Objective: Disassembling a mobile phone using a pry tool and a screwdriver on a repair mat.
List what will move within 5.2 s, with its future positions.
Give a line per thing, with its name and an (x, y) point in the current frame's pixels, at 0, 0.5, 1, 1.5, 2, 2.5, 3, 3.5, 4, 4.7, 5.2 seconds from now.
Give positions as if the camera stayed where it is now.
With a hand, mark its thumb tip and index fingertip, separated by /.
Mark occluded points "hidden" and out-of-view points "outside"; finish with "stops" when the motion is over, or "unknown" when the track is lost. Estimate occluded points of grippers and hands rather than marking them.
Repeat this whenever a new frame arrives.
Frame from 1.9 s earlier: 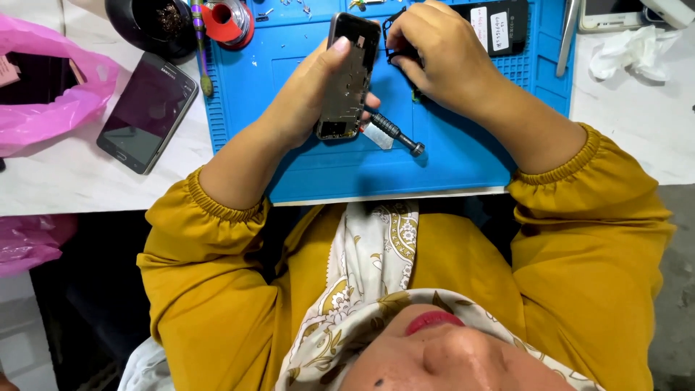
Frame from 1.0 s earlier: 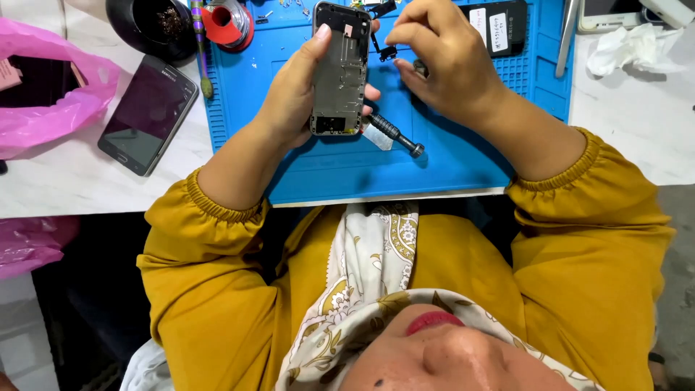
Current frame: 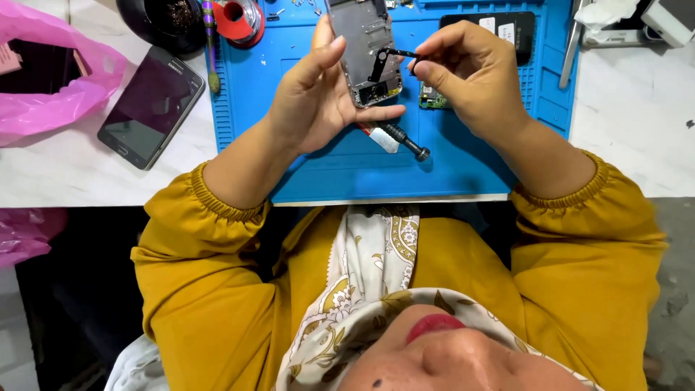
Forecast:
opened phone chassis: (365, 46) (377, 46) (376, 44) (377, 44) (379, 45) (380, 46) (380, 48) (381, 49) (379, 48) (376, 45) (376, 39)
black flex cable part: (388, 55) (384, 78) (421, 57) (429, 73) (405, 87) (402, 86) (402, 88) (401, 90) (400, 87) (407, 68) (432, 42)
left hand: (345, 46)/(358, 4) (362, 80)/(363, 3) (362, 83)/outside (364, 88)/(361, 0) (365, 94)/(359, 0) (363, 100)/(361, 1) (370, 93)/(366, 5) stops
right hand: (415, 66)/(420, 54) (403, 76)/(405, 69) (415, 82)/(420, 38) (445, 52)/(453, 43) (410, 80)/(418, 74) (405, 82)/(414, 60) (410, 72)/(415, 70) (402, 76)/(416, 64) (409, 79)/(404, 61) (411, 90)/(426, 77) (434, 62)/(440, 23)

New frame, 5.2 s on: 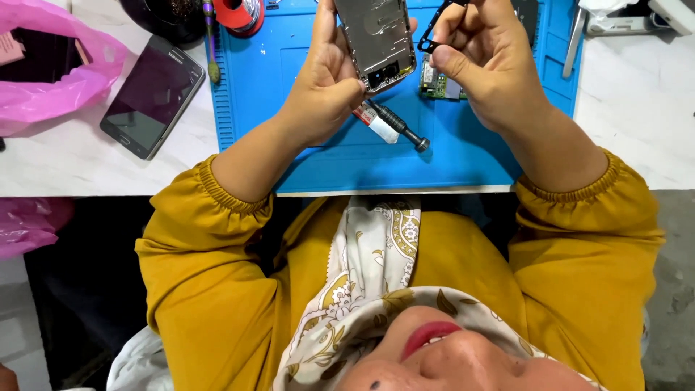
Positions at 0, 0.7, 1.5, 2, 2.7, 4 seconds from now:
opened phone chassis: (376, 28) (387, 43) (384, 42) (388, 47) stops
black flex cable part: (432, 30) (429, 58) (413, 64) (404, 83) stops
left hand: (369, 84)/outside (374, 88)/outside (368, 90)/outside (368, 94)/(373, 5) (368, 97)/(374, 9) (382, 82)/(379, 13)
right hand: (434, 51)/(440, 10) (446, 49)/(474, 9) (432, 51)/(449, 36) (420, 66)/(431, 51) (418, 64)/(424, 59) (410, 67)/(421, 63)

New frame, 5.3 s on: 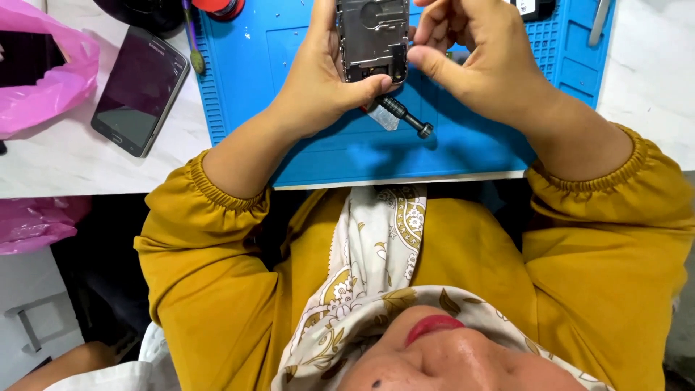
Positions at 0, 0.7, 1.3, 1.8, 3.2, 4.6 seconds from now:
opened phone chassis: (372, 24) (298, 8) (299, 5) (314, 8) (315, 6) (329, 25)
black flex cable part: (395, 65) (328, 5) (328, 5) (344, 17) (345, 15) (353, 27)
black precision screwdriver: (401, 112) (381, 108) (423, 50) (415, 44) (421, 34) (418, 39)
left hand: (396, 79)/(366, 5) (332, 12)/outside (336, 18)/outside (349, 34)/outside (349, 33)/outside (362, 39)/(327, 4)
right hand: (409, 54)/(418, 19) (388, 128)/(384, 98) (419, 62)/(426, 40) (421, 51)/(409, 27) (434, 34)/(414, 21) (439, 30)/(413, 38)

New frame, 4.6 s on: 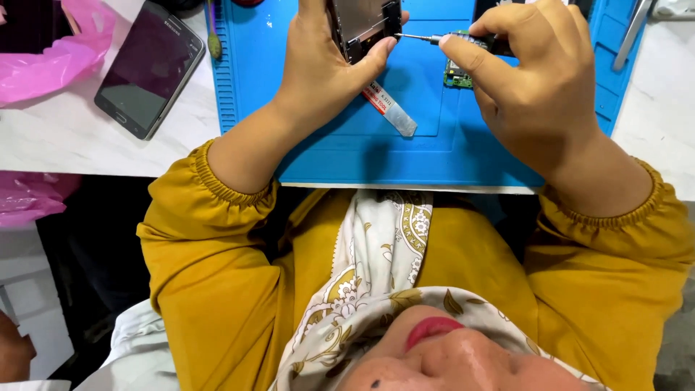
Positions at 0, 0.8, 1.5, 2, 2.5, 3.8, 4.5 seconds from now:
opened phone chassis: (364, 20) (362, 18) (370, 22) (374, 18) (382, 20) stops
black flex cable part: (389, 24) (390, 23) (393, 29) (393, 26) (398, 30) stops
black precision screwdriver: (456, 42) (462, 46) (457, 48) (451, 48) (451, 58) stops
left hand: (396, 37)/outside (391, 32)/outside (395, 44)/outside (386, 40)/outside (388, 50)/outside stops
right hand: (476, 35)/(449, 41) (467, 36)/(454, 48) (457, 36)/(454, 42) (443, 55)/(474, 57) (443, 63)/(464, 42) (439, 59)/(467, 69) (432, 71)/(459, 50)

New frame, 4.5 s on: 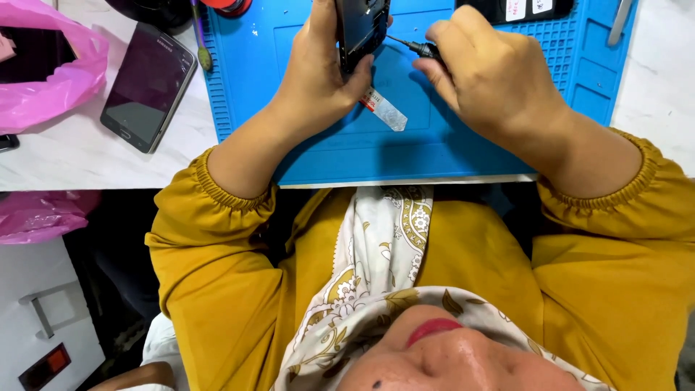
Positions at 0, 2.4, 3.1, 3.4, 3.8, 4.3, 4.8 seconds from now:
opened phone chassis: (362, 22) (331, 8) (334, 17) (332, 15) (325, 13) (330, 16) (334, 17)
black flex cable part: (377, 34) (356, 33) (360, 70) (360, 68) (354, 65) (357, 69) (359, 77)
black precision screwdriver: (432, 51) hidden (433, 35) (433, 38) (430, 38) (432, 42) (429, 46)
left hand: (370, 53)/outside (342, 21)/outside (375, 41)/outside (373, 33)/outside (369, 27)/outside (373, 30)/outside (382, 46)/outside

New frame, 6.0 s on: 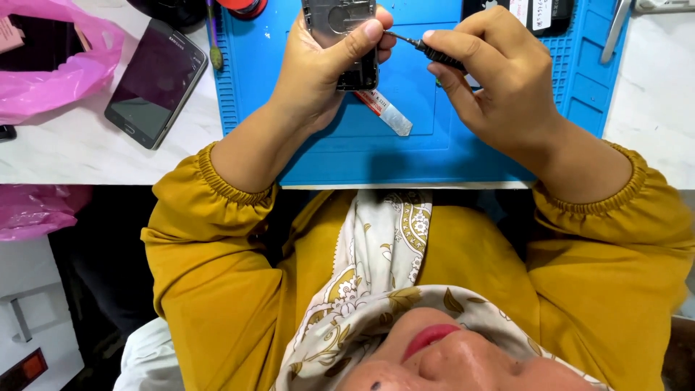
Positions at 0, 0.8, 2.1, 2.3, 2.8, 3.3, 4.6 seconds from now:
opened phone chassis: (341, 24) (341, 23) (363, 37) (364, 37) (362, 39) (370, 39) (368, 37)
black flex cable part: (366, 72) (368, 71) (382, 63) (383, 63) (374, 60) hidden hidden
black precision screwdriver: (442, 56) (444, 55) (419, 103) (419, 102) (411, 107) (409, 105) (415, 103)
left hand: (379, 28)/(378, 15) (377, 31)/(359, 6) (310, 11)/outside (312, 12)/outside (319, 21)/(370, 4) (351, 36)/(381, 1) (352, 41)/outside
right hand: (432, 57)/(431, 39) (428, 61)/(427, 37) (413, 98)/(407, 107) (409, 101)/(406, 108) (407, 117)/(399, 114) (423, 99)/(430, 109) (407, 110)/(423, 96)

